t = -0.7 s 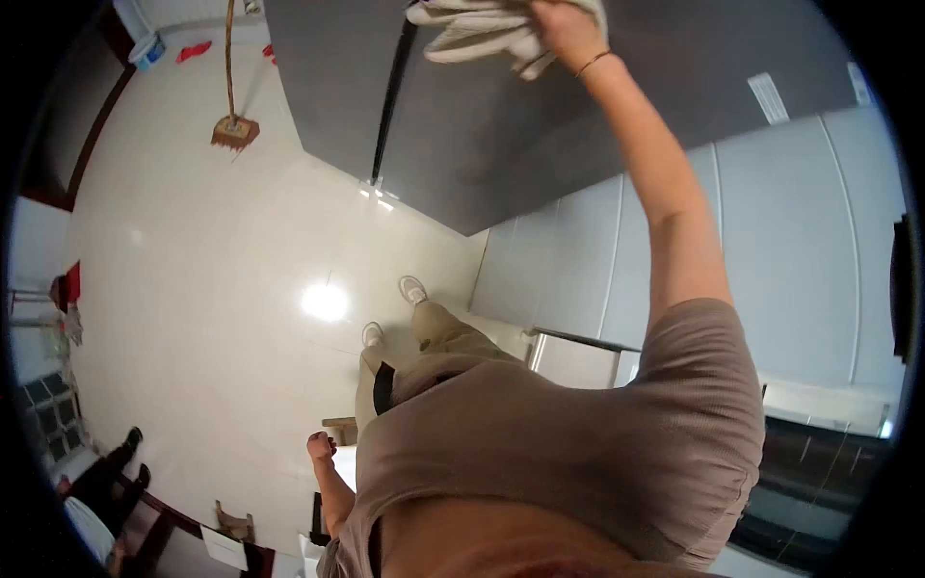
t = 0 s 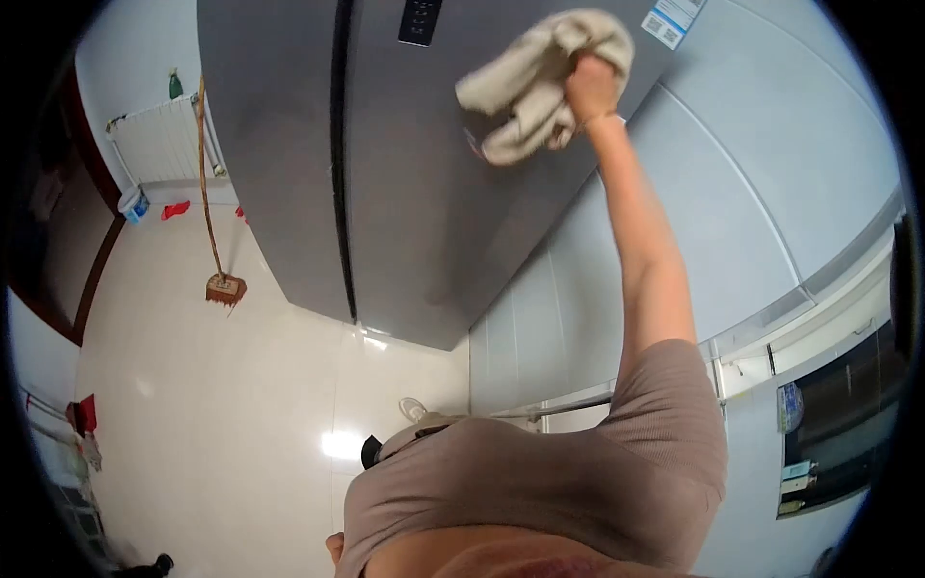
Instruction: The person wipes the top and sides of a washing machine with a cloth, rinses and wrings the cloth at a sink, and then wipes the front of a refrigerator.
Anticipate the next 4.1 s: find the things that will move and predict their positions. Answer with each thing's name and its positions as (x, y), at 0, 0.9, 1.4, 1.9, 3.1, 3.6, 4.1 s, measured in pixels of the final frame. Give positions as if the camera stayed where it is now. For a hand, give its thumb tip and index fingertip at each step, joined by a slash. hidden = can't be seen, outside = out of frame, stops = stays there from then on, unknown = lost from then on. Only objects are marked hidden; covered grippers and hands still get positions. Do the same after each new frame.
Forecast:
beige cloth: (538, 81) (663, 129) (525, 279) (522, 264) (491, 295) (460, 326) (402, 317)
left hand: (344, 528)/(343, 534) (319, 492)/(322, 498) (333, 514)/(337, 519) (326, 508)/(329, 514) (321, 499)/(325, 501) (392, 520)/(397, 523) (415, 526)/(417, 527)
right hand: (580, 65)/(578, 56) (647, 105)/(650, 95) (511, 268)/(511, 266) (504, 275)/(512, 265) (492, 275)/(490, 276) (472, 328)/(475, 325) (396, 314)/(395, 317)

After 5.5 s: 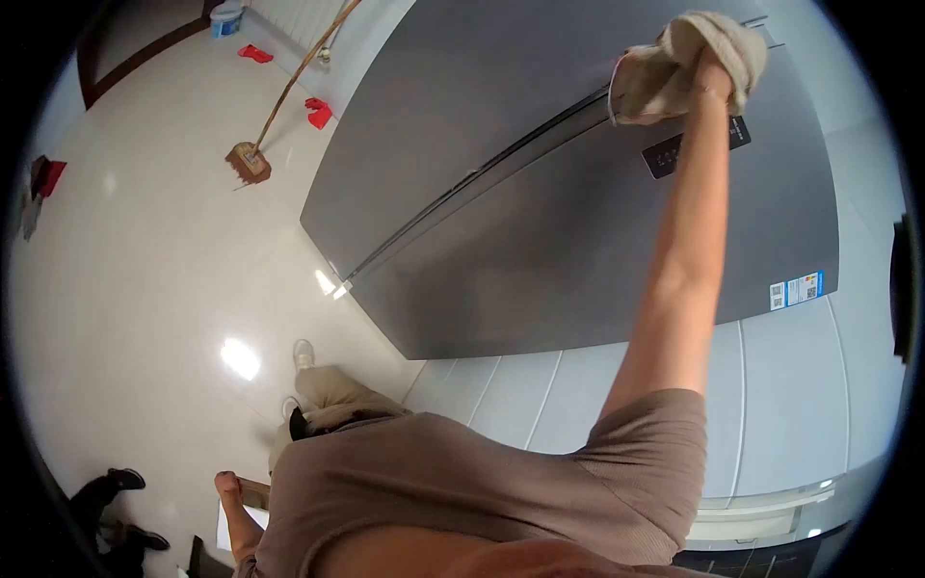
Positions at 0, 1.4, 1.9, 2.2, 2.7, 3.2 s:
beige cloth: (679, 65) (571, 4) outside outside (403, 35) outside
left hand: (230, 470)/(232, 470) (164, 294)/(165, 296) (141, 311)/(141, 312) (158, 298)/(158, 301) (146, 294)/(148, 299) (153, 279)/(152, 287)
right hand: (715, 13)/(703, 15) outside outside outside (391, 52)/(405, 10) outside

